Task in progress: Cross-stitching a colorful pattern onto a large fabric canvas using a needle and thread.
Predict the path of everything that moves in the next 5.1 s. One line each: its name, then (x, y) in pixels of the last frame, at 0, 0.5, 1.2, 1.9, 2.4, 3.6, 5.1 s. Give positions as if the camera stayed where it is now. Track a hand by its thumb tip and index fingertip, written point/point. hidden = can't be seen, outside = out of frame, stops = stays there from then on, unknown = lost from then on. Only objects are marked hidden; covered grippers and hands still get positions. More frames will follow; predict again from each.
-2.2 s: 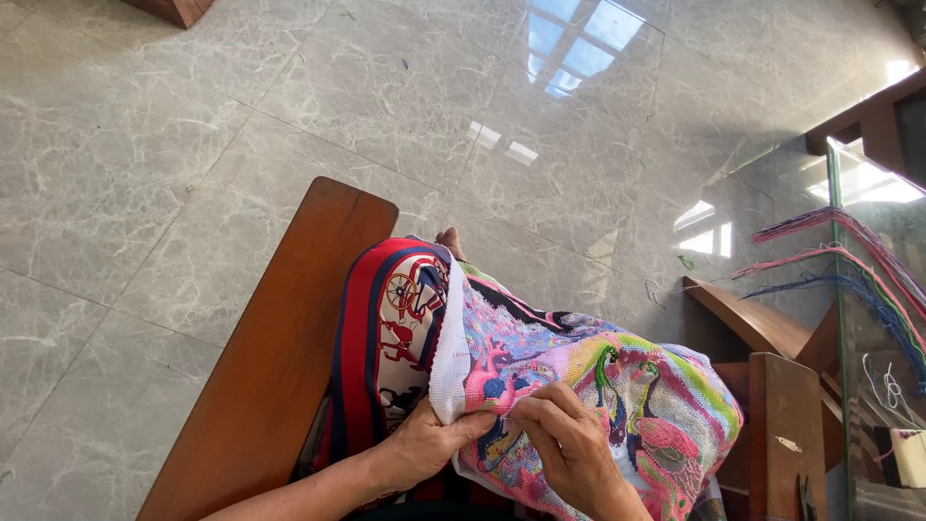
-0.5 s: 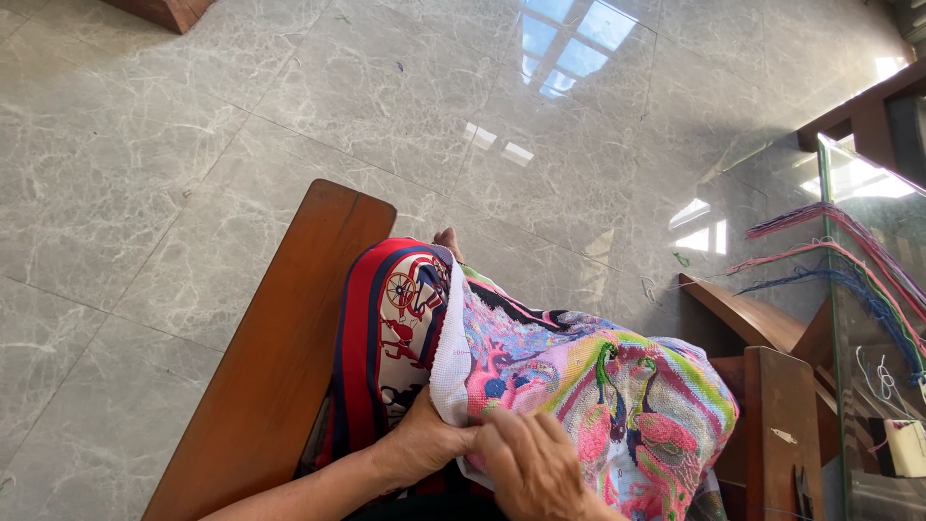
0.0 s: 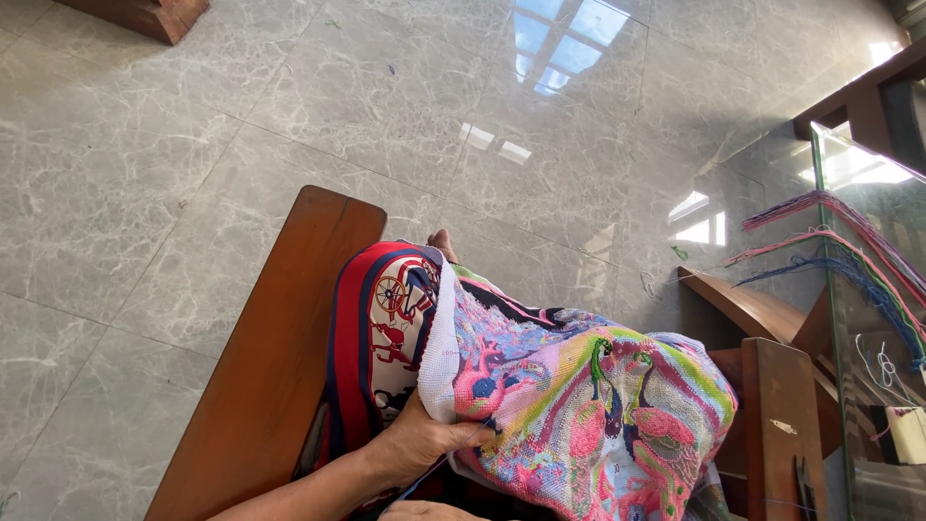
needle with blue thread: (420, 482) (569, 340) (495, 411) (497, 412) (496, 413) (500, 414) (509, 411)
left hand: (497, 438)/(499, 387) (492, 433)/(490, 381) (494, 421)/(490, 383) (494, 423)/(487, 385) (494, 422)/(486, 384) (495, 420)/(490, 381) (490, 430)/(473, 411)
right hand: outside/(262, 520) (618, 327)/(613, 321) (506, 421)/(503, 403) (512, 419)/(501, 407) (512, 419)/(500, 409) (514, 420)/(506, 409) (525, 419)/(509, 417)

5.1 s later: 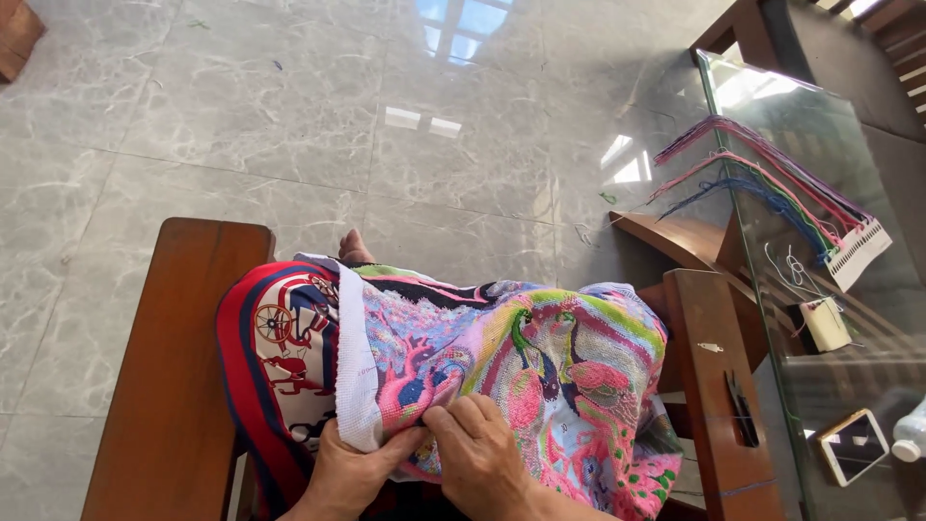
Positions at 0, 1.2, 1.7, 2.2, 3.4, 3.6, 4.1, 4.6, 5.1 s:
needle with blue thread: (424, 417) (423, 416) (419, 415) (419, 414) (416, 419) (415, 421) (414, 431) (419, 428) (406, 445)
left hand: (422, 433)/(404, 418) (418, 417)/(415, 379) (417, 418)/(415, 388) (419, 416)/(414, 398) (414, 420)/(422, 383) (415, 423)/(422, 380) (418, 435)/(431, 397) (416, 435)/(422, 382) (428, 440)/(417, 394)
right hand: (440, 421)/(426, 421) (436, 424)/(426, 407) (437, 423)/(425, 408) (433, 415)/(424, 406) (427, 416)/(422, 423) (427, 414)/(422, 415) (429, 431)/(420, 425) (417, 443)/(427, 418) (411, 461)/(410, 443)

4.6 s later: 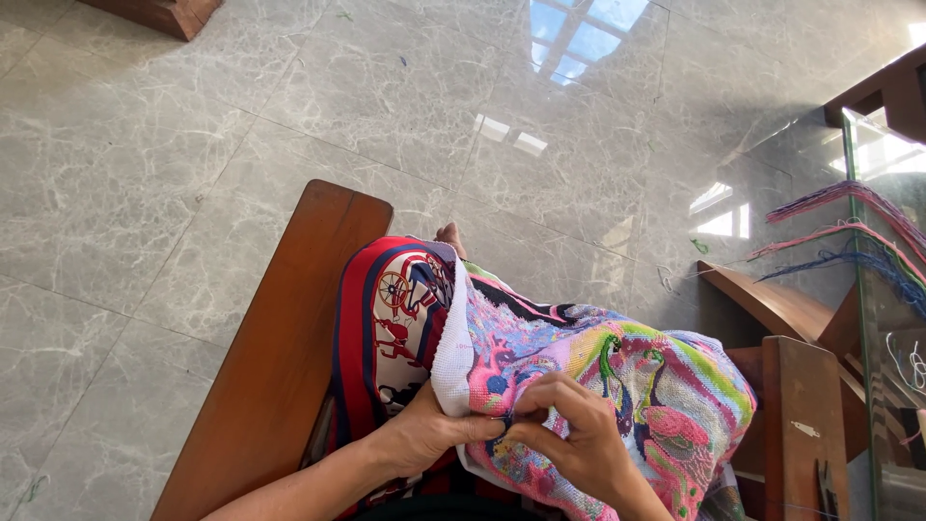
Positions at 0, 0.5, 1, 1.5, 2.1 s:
needle with blue thread: (509, 420) (496, 431) (505, 505) (517, 419) (516, 418)
right hand: (505, 433)/(518, 413) (500, 448)/(498, 431) (505, 469)/(499, 474) (524, 430)/(528, 409) (527, 427)/(523, 413)

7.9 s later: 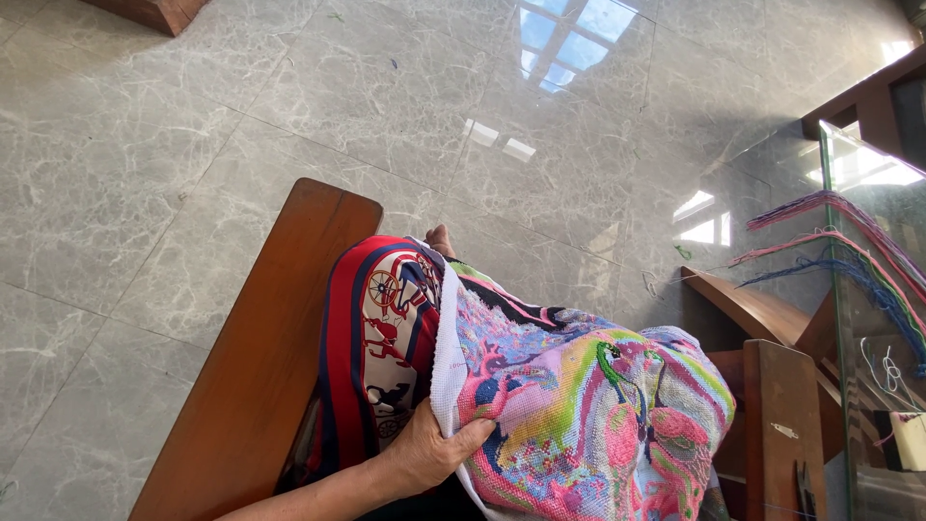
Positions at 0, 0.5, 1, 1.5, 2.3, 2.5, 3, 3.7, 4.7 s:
needle with blue thread: hidden hidden hidden (490, 420) (535, 408) (582, 367) (502, 406) (498, 404) (496, 416)
left hand: (492, 423)/(498, 396) (494, 420)/(489, 380) (497, 417)/(495, 399) (489, 423)/(476, 427) (495, 417)/(492, 366) (494, 420)/(491, 373) (489, 405)/(488, 367) (491, 405)/(490, 370) (494, 414)/(503, 380)

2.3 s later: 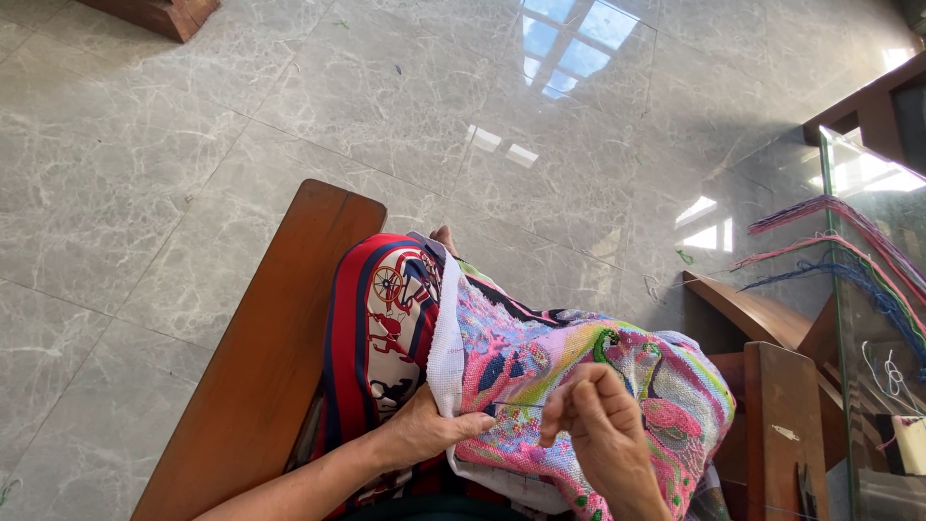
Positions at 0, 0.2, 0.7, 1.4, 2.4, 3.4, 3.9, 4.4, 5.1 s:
needle with blue thread: (537, 407) (584, 366) (505, 404) (501, 403) (499, 415) (488, 421) (515, 496) (515, 416) (513, 417)
left hand: (497, 416)/(495, 366) (497, 418)/(494, 373) (492, 404)/(491, 368) (494, 404)/(493, 370) (497, 413)/(506, 380) (508, 431)/(507, 384) (505, 437)/(503, 377) (503, 434)/(502, 387) (504, 439)/(505, 388)
right hand: (581, 385)/(570, 388) (628, 350)/(619, 351) (523, 408)/(515, 403) (514, 410)/(506, 398) (509, 414)/(506, 411) (502, 427)/(495, 414) (518, 483)/(515, 495) (530, 425)/(520, 412) (527, 428)/(516, 417)

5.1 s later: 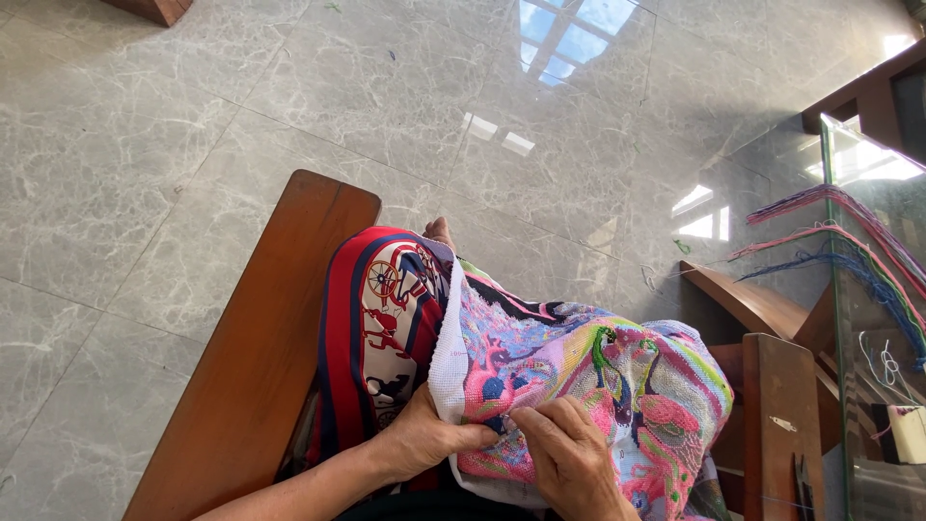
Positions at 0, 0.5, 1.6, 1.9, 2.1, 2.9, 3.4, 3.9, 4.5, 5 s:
needle with blue thread: (509, 414) (507, 414) (508, 418) (492, 426) (482, 416) (539, 395) (504, 409) stops
right hand: (523, 425)/(513, 413) (518, 418)/(513, 412) (515, 417)/(520, 416) (505, 427)/(499, 416) (493, 418)/(488, 410) (548, 399)/(537, 396) (516, 417)/(510, 407) (521, 417)/(507, 410) (516, 415)/(510, 411) (524, 418)/(507, 414)

